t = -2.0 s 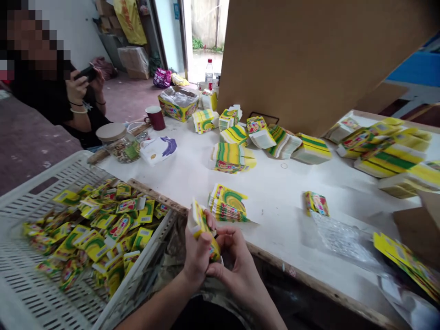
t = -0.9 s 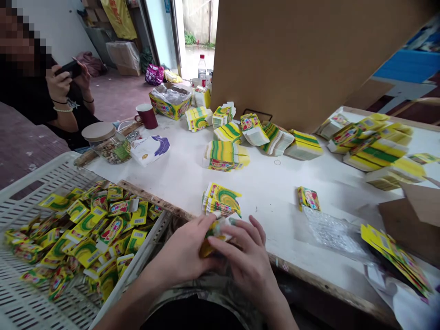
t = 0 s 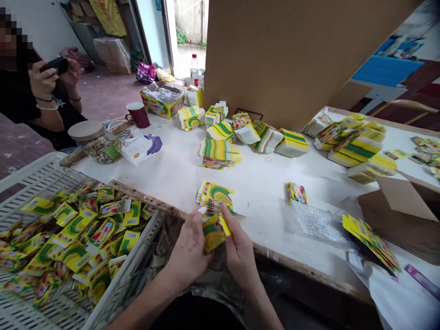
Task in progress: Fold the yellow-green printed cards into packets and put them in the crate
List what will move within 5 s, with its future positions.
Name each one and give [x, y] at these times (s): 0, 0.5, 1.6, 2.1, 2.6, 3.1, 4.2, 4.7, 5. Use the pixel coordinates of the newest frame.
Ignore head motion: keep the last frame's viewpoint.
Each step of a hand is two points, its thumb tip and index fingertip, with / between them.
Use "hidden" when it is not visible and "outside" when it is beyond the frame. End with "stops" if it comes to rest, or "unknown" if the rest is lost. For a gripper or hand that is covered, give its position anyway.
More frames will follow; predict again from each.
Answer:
yellow-green printed card: [217, 193] [217, 193] [191, 227] [205, 222] [215, 232] [212, 229] [108, 200] hidden hidden
yellow-green printed card: hidden hidden [218, 194] [218, 194] [218, 194] [218, 194] [218, 194] [217, 199] [187, 226]
left hand: [208, 244]/[207, 214] [208, 243]/[205, 217] [189, 224]/[198, 212] [198, 220]/[200, 213] [218, 249]/[211, 216] [218, 248]/[213, 216] [129, 215]/[141, 199] [180, 220]/[186, 203] [173, 227]/[199, 211]
right hand: [224, 231]/[223, 207] [216, 240]/[210, 221] [204, 243]/[216, 239] [221, 234]/[218, 229] [224, 229]/[237, 202] [213, 239]/[216, 207] [229, 214]/[232, 201] [221, 218]/[229, 214] [189, 257]/[200, 229]

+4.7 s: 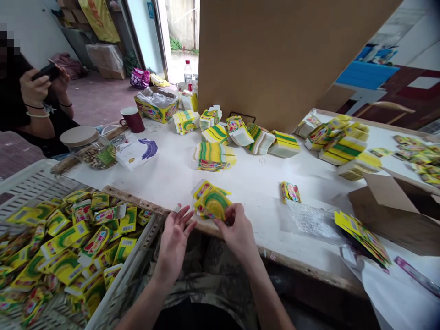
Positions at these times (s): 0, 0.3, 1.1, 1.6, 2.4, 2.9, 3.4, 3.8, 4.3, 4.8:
yellow-green printed card: [212, 201] [183, 229] [204, 232] [206, 235] [205, 229] [153, 217] [98, 205] stops
yellow-green printed card: hidden [214, 194] [214, 194] [214, 194] [214, 194] [215, 195] [183, 226] [203, 223] [210, 228] [208, 229]
left hand: [176, 224]/[182, 207] [169, 231]/[195, 214] [210, 251]/[203, 218] [208, 245]/[205, 219] [207, 241]/[195, 213] [159, 216]/[167, 209] unknown
right hand: [218, 220]/[225, 215] [186, 260]/[196, 232] [215, 241]/[230, 211] [209, 236]/[209, 209] [212, 237]/[218, 207] [225, 209]/[225, 199] [185, 265]/[196, 230] [215, 235]/[218, 235] [222, 234]/[233, 204] [206, 244]/[209, 211]

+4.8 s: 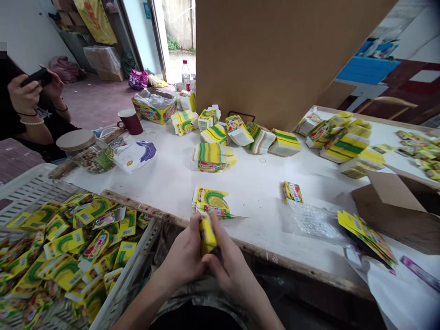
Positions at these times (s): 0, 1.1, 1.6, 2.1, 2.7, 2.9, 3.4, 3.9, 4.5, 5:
yellow-green printed card: [208, 233] [101, 223] [83, 216] stops
yellow-green printed card: [212, 199] [212, 198] [214, 202] [194, 227] [208, 232] [215, 243] [215, 245] [204, 245] [171, 226] [62, 236]
left hand: [212, 248]/[213, 220] [118, 235]/[140, 207] [184, 231]/[186, 212] [186, 229]/[192, 218] [209, 255]/[203, 220] [210, 260]/[213, 225] [209, 267]/[213, 230] [206, 256]/[201, 220] [174, 243]/[166, 209] [167, 228]/[180, 211]
right hand: [206, 249]/[208, 215] [221, 212]/[224, 200] [219, 220]/[226, 218] [200, 245]/[205, 233] [222, 247]/[239, 213] [226, 236]/[213, 221] [218, 242]/[210, 215] [206, 255]/[198, 224] [213, 237]/[219, 207] [219, 213]/[228, 210]

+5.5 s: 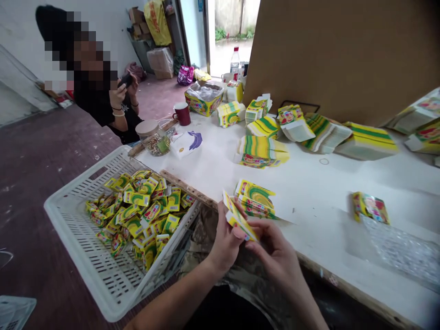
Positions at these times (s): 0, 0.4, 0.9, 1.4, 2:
yellow-green printed card: [239, 218] [257, 225] [273, 253] [255, 234] [230, 215]
left hand: [241, 223]/[241, 210] [255, 244]/[241, 190] [258, 268]/[274, 240] [246, 248]/[249, 220] [235, 226]/[221, 198]
right hand: [247, 240]/[250, 227] [285, 236]/[272, 232] [274, 245]/[254, 215] [259, 240]/[263, 210] [262, 230]/[271, 204]

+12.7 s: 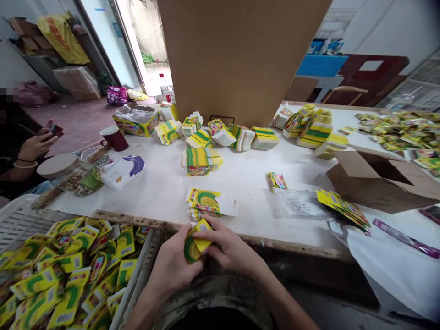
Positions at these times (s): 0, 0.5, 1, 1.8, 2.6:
yellow-green printed card: [197, 240] [196, 240] [129, 240] [73, 271] [73, 271]
yellow-green printed card: [206, 200] [206, 200] [205, 200] [166, 239] [199, 241]
left hand: [197, 255]/[194, 230] [197, 257]/[194, 226] [139, 239]/[140, 223] [154, 237]/[172, 228] [207, 258]/[202, 227]
right hand: [206, 252]/[191, 236] [201, 253]/[195, 234] [210, 218]/[214, 202] [179, 275]/[189, 248] [205, 246]/[202, 224]

